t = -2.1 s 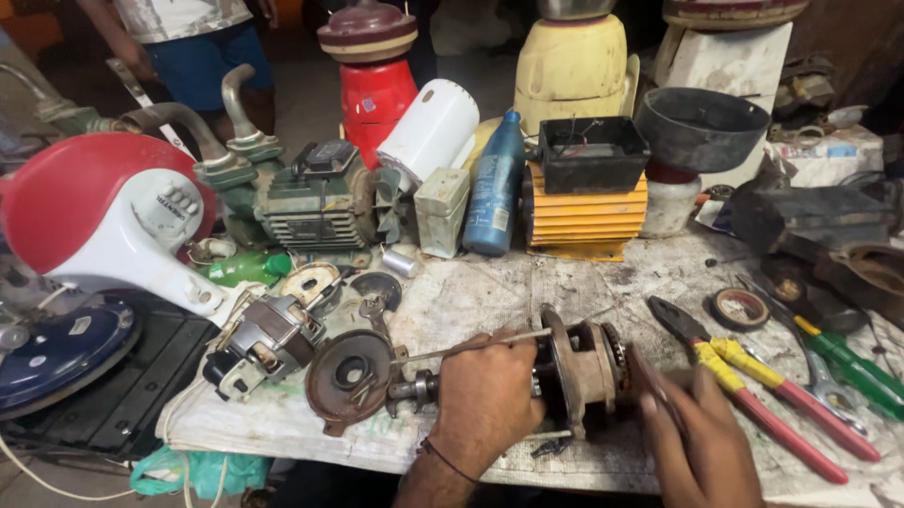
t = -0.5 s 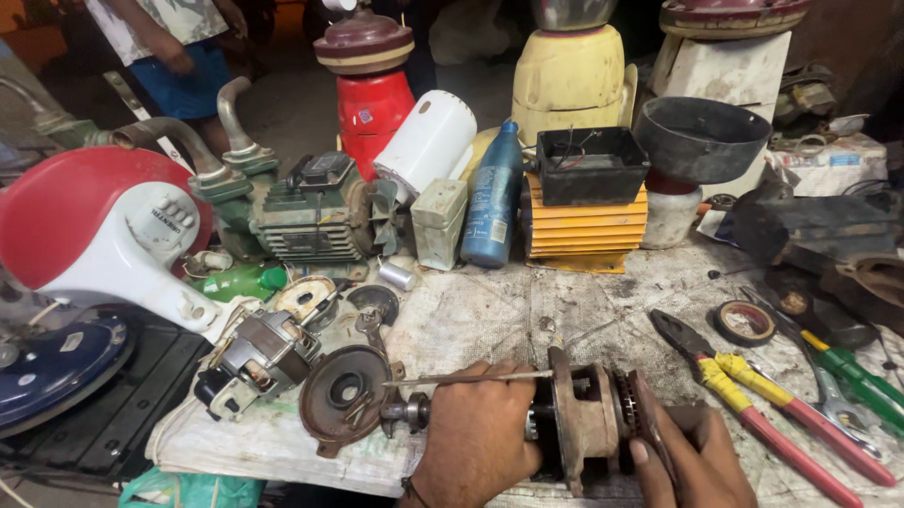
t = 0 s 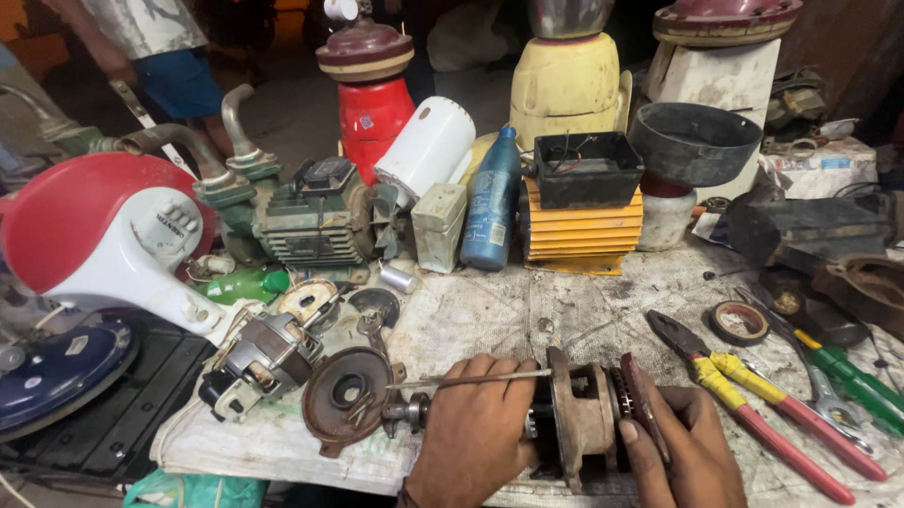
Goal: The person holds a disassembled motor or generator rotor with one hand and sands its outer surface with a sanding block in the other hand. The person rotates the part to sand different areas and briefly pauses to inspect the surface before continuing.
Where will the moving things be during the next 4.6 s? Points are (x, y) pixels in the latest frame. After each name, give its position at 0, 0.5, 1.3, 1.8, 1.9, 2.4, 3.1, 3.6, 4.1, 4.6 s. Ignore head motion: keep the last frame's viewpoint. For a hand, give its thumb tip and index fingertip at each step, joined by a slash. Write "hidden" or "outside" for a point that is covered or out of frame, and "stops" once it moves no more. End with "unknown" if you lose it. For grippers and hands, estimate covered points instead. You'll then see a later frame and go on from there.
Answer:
motor rotor assembly with rusty housing and brass impeller: (562, 418) (567, 417) (566, 414) (567, 413) (566, 414) (557, 418) (547, 416) (548, 419) (554, 417) (543, 414)
reddish-brown sanding block: (643, 402) (651, 411) (649, 400) (643, 388) (641, 387) (641, 422) (623, 384) (626, 417) (642, 451) (651, 407)
left hand: (524, 444)/(527, 382) (527, 438)/(522, 405) (530, 436)/(521, 410) (530, 433)/(523, 404) (527, 436)/(520, 410) (515, 434)/(513, 412) (506, 427)/(505, 416) (508, 428)/(505, 410) (510, 430)/(507, 413) (509, 424)/(507, 398)
right hand: (628, 428)/(634, 367) (652, 436)/(653, 385) (654, 433)/(647, 384) (652, 435)/(647, 382) (651, 434)/(647, 382) (640, 456)/(635, 394) (628, 429)/(622, 376) (634, 456)/(628, 394) (634, 463)/(629, 410) (660, 433)/(651, 393)

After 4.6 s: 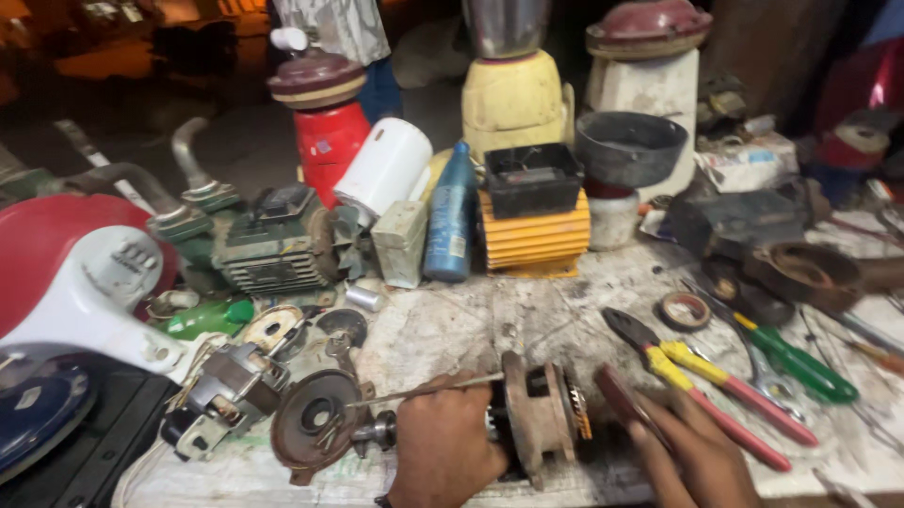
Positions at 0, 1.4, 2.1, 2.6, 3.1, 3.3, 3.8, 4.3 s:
motor rotor assembly with rusty housing and brass impeller: (520, 419) (459, 427) (501, 424) (515, 424) (521, 422) stops
reddish-brown sanding block: (623, 401) (611, 416) (634, 406) (649, 402) (657, 401) (660, 401) (665, 399) (605, 399)
left hand: (488, 432)/(484, 407) (452, 469)/(452, 385) (474, 462)/(466, 398) (491, 463)/(474, 398) (494, 459)/(479, 406) (499, 455)/(483, 405) (512, 459)/(486, 408) (500, 453)/(486, 392)
right hand: (633, 425)/(622, 387) (642, 440)/(614, 403) (657, 457)/(658, 427) (674, 447)/(682, 423) (676, 451)/(676, 414) (699, 428)/(683, 401) (697, 430)/(688, 405) (627, 433)/(609, 414)

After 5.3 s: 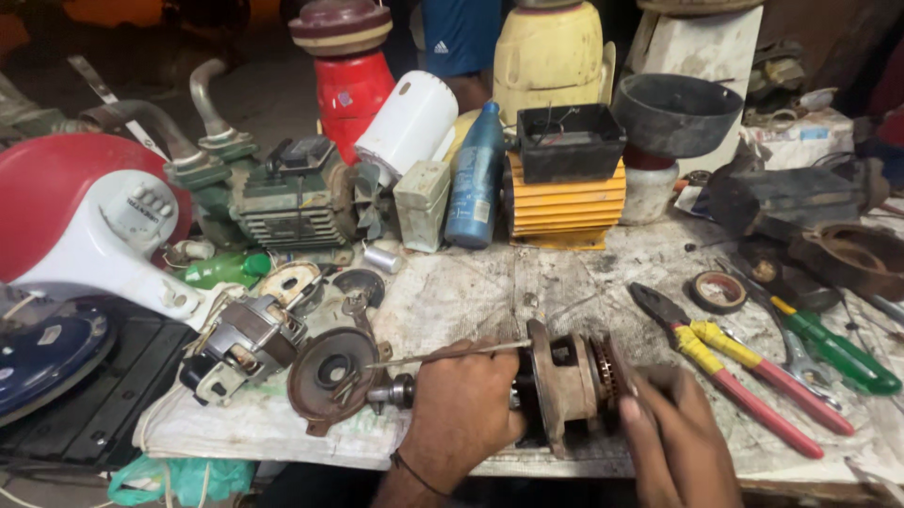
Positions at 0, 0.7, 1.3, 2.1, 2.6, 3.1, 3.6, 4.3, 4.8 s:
reddish-brown sanding block: (620, 371) (608, 356) (620, 384) (602, 355) (610, 369) (595, 323) (646, 317) stops
left hand: (508, 409)/(501, 381) (502, 408)/(497, 382) (507, 406)/(499, 383) (501, 403)/(495, 382) (507, 407)/(497, 382) (514, 407)/(503, 368) (520, 412)/(506, 358) (519, 427)/(503, 361) (507, 399)/(495, 351)
right hand: (636, 413)/(627, 376) (629, 397)/(612, 386) (641, 413)/(634, 380) (625, 398)/(615, 371) (621, 394)/(613, 368) (617, 347)/(613, 348) (670, 336)/(655, 330) (676, 333)/(655, 326) (677, 335)/(665, 326)

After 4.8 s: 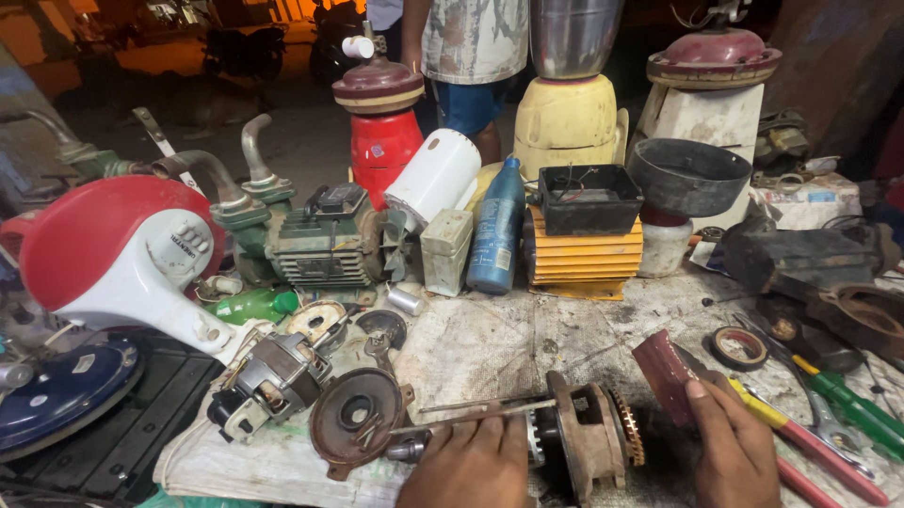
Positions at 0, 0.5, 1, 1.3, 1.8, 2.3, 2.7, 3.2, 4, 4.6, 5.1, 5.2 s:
left hand: (523, 450)/(512, 398) (490, 427)/(498, 407) (436, 435)/(458, 425) (439, 433)/(451, 427) (458, 424)/(455, 422) (475, 428)/(478, 397) (453, 419)/(463, 420) (479, 434)/(472, 407) (474, 421)/(475, 397) (472, 426)/(474, 401) (466, 417)/(483, 389) (455, 426)/(481, 407)
right hand: (696, 390)/(683, 379) (709, 394)/(701, 384) (707, 394)/(697, 383) (709, 393)/(699, 381) (713, 392)/(694, 382) (708, 389)/(688, 379) (710, 391)/(686, 381) stops

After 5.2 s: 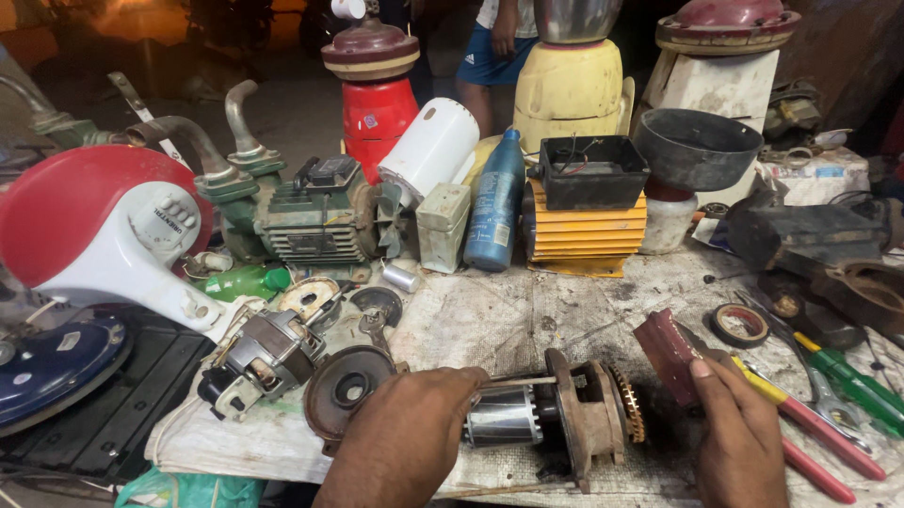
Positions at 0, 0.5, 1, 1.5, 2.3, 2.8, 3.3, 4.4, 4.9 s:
reddish-brown sanding block: (668, 354) (668, 354) (669, 354) (667, 352) (662, 353) (660, 355) (658, 351) (643, 374) (646, 381)
left hand: (451, 403)/(477, 384) (446, 406)/(478, 389) (475, 403)/(480, 388) (507, 477)/(476, 356) (501, 462)/(479, 355) (496, 462)/(478, 370) (500, 467)/(477, 364) (556, 493)/(485, 334) (582, 505)/(534, 329)
right hand: (700, 367)/(678, 362) (700, 367)/(676, 361) (703, 366)/(680, 359) (701, 367)/(676, 358) (697, 371)/(671, 363) (696, 371)/(672, 366) (694, 369)/(672, 362) (679, 389)/(665, 379) (688, 401)/(671, 392)

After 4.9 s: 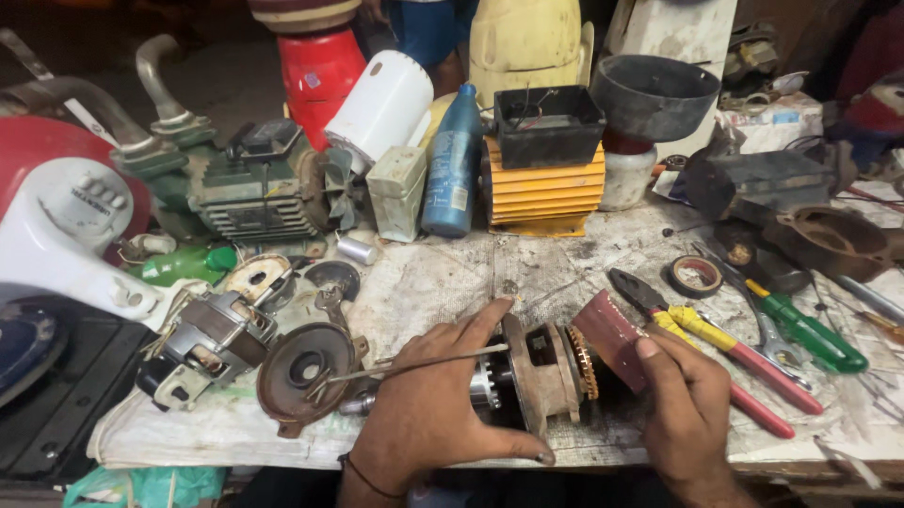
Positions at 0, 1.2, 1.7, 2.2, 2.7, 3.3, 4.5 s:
reddish-brown sanding block: (610, 337) (594, 342) (590, 344) (589, 334) (597, 352) (605, 352) (604, 339)
left hand: (548, 461)/(497, 294) (531, 457)/(475, 337) (532, 456)/(497, 366) (537, 459)/(482, 341) (489, 416)/(473, 338) (487, 414)/(475, 340) (506, 401)/(484, 339)
right hand: (649, 353)/(634, 346) (606, 367)/(597, 356) (605, 377)/(607, 355) (598, 365)/(597, 351) (602, 384)/(609, 355) (609, 374)/(603, 346) (621, 370)/(620, 351)

